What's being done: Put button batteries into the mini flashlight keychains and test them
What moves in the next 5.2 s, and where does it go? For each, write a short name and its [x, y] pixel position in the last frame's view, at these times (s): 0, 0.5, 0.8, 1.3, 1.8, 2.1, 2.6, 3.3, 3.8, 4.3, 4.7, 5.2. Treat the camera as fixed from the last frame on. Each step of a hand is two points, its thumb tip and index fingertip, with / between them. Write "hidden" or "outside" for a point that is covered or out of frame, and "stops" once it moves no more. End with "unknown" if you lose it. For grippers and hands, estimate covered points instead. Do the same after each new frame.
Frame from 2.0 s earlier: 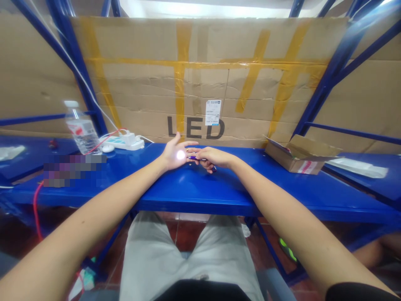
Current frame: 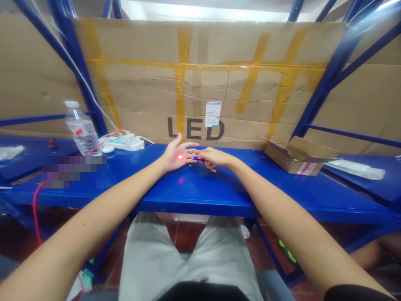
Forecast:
blue-purple mini flashlight body: hidden hidden hidden hidden hidden hidden hidden [214, 138] [205, 151] [199, 157] stops
left hand: [180, 132]/[199, 145] [197, 152]/[195, 149] [193, 153]/[192, 153] [185, 156]/[184, 157] [178, 150]/[178, 151] [167, 160]/[161, 159] [177, 158]/[177, 157] [183, 160]/[185, 160] [183, 163]/[185, 163] [184, 163]/[186, 163] [182, 164]/[186, 163] [183, 167]/[185, 166]
right hand: [194, 157]/[202, 161] [198, 157]/[201, 159] [198, 157]/[197, 153] [198, 159]/[197, 157] [209, 147]/[205, 147] [217, 149]/[216, 151] [207, 154]/[206, 156] [210, 142]/[209, 142] [203, 158]/[202, 155] [200, 165]/[199, 162] stops

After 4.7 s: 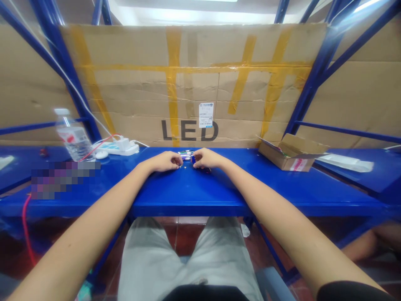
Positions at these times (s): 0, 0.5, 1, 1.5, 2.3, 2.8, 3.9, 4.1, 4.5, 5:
left hand: [177, 167]/[182, 165] [178, 169]/[181, 168] [178, 169]/[179, 170] [191, 156]/[191, 155] [192, 155]/[192, 156] [189, 165]/[189, 165] [187, 159]/[189, 158] [187, 160]/[190, 159] [189, 165]/[192, 163] [192, 162]/[192, 164]
right hand: [195, 167]/[194, 164] [194, 168]/[192, 165] [194, 168]/[192, 165] [197, 160]/[190, 160] [196, 155]/[190, 155] [203, 162]/[194, 166] [198, 161]/[191, 164] [199, 160]/[191, 162] [206, 159]/[197, 160] [203, 161]/[197, 162]

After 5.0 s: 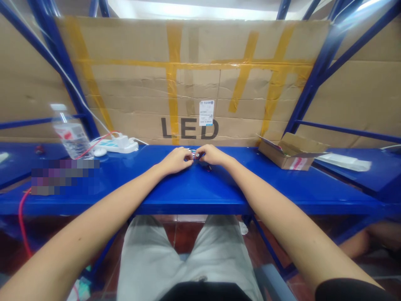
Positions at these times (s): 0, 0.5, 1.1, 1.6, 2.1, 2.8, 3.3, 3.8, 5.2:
left hand: [191, 161]/[192, 163] [195, 157]/[196, 157] [193, 156]/[195, 158] [188, 151]/[190, 153] [191, 155]/[194, 156] [191, 164]/[193, 164] [195, 165]/[196, 164] [198, 165]/[197, 170] [192, 151]/[193, 149]
right hand: [203, 160]/[196, 160] [201, 161]/[194, 162] [199, 160]/[195, 160] [199, 155]/[193, 157] [197, 157]/[191, 157] [203, 158]/[194, 160] [208, 160]/[203, 160] [206, 160]/[205, 160] [203, 158]/[201, 158]

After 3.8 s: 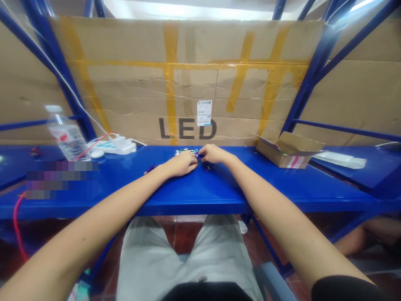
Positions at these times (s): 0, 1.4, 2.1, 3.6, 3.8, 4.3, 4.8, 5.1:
blue-purple mini flashlight body: [201, 156] [199, 153] [195, 153] [194, 150] [195, 148] [196, 150] [196, 157] [195, 159]
left hand: [196, 165]/[195, 170] [191, 151]/[191, 150] [188, 151]/[190, 148] [191, 149]/[192, 149] [191, 148]/[193, 150] [192, 150]/[193, 147] [183, 164]/[185, 165] [183, 167]/[185, 168]
right hand: [204, 160]/[204, 160] [201, 159]/[199, 159] [195, 157]/[194, 159] [194, 155]/[190, 155] [195, 154]/[189, 152] [196, 153]/[192, 152] [197, 160]/[190, 161] [196, 163]/[189, 163]

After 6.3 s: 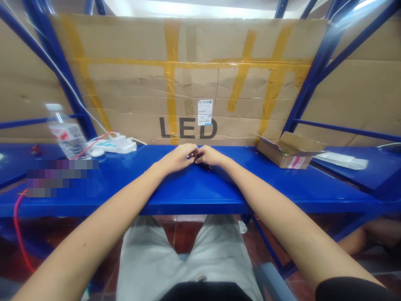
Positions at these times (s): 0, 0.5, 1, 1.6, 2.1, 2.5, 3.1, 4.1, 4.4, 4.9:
blue-purple mini flashlight body: [197, 156] [195, 156] [195, 156] [195, 156] [195, 156] [196, 155] [191, 153] [181, 138] [186, 142] [188, 144]
flashlight end cap with keychain: hidden hidden hidden hidden hidden hidden hidden [205, 156] [196, 146] [195, 144]
left hand: [195, 158]/[197, 157] [179, 156]/[181, 158] [179, 165]/[179, 164] [182, 166]/[181, 166] [185, 164]/[186, 163] [192, 155]/[193, 154] [193, 151]/[190, 151] [184, 138]/[182, 136] [187, 145]/[189, 142] [190, 147]/[192, 144]
right hand: [197, 162]/[192, 161] [196, 163]/[191, 162] [196, 163]/[191, 162] [195, 162]/[191, 162] [195, 162]/[192, 161] [194, 162]/[192, 161] [188, 160]/[188, 159] [209, 159]/[205, 160] [196, 146]/[196, 146] [195, 145]/[194, 145]

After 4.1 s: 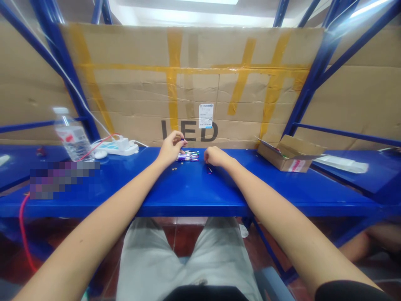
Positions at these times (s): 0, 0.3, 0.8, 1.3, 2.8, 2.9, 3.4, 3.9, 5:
blue-purple mini flashlight body: [182, 140] [187, 145] [189, 147] [191, 151] [194, 153] stops
flashlight end cap with keychain: [206, 159] [197, 148] [195, 147] [197, 149] [199, 153] [198, 153] [198, 152] [198, 152] [200, 155]
left hand: [185, 141]/[183, 139] [188, 148]/[190, 145] [190, 150]/[193, 147] [192, 148]/[192, 156] [195, 156]/[195, 157] [195, 156]/[195, 155] [195, 153]/[194, 160] [194, 155]/[195, 158] [195, 157]/[196, 155]
right hand: [210, 161]/[206, 162] [197, 149]/[196, 149] [196, 147]/[194, 148] [198, 149]/[196, 154] [200, 157]/[202, 156] [199, 155]/[202, 155] [199, 153]/[202, 157] [197, 154]/[202, 157] [201, 161]/[199, 157]

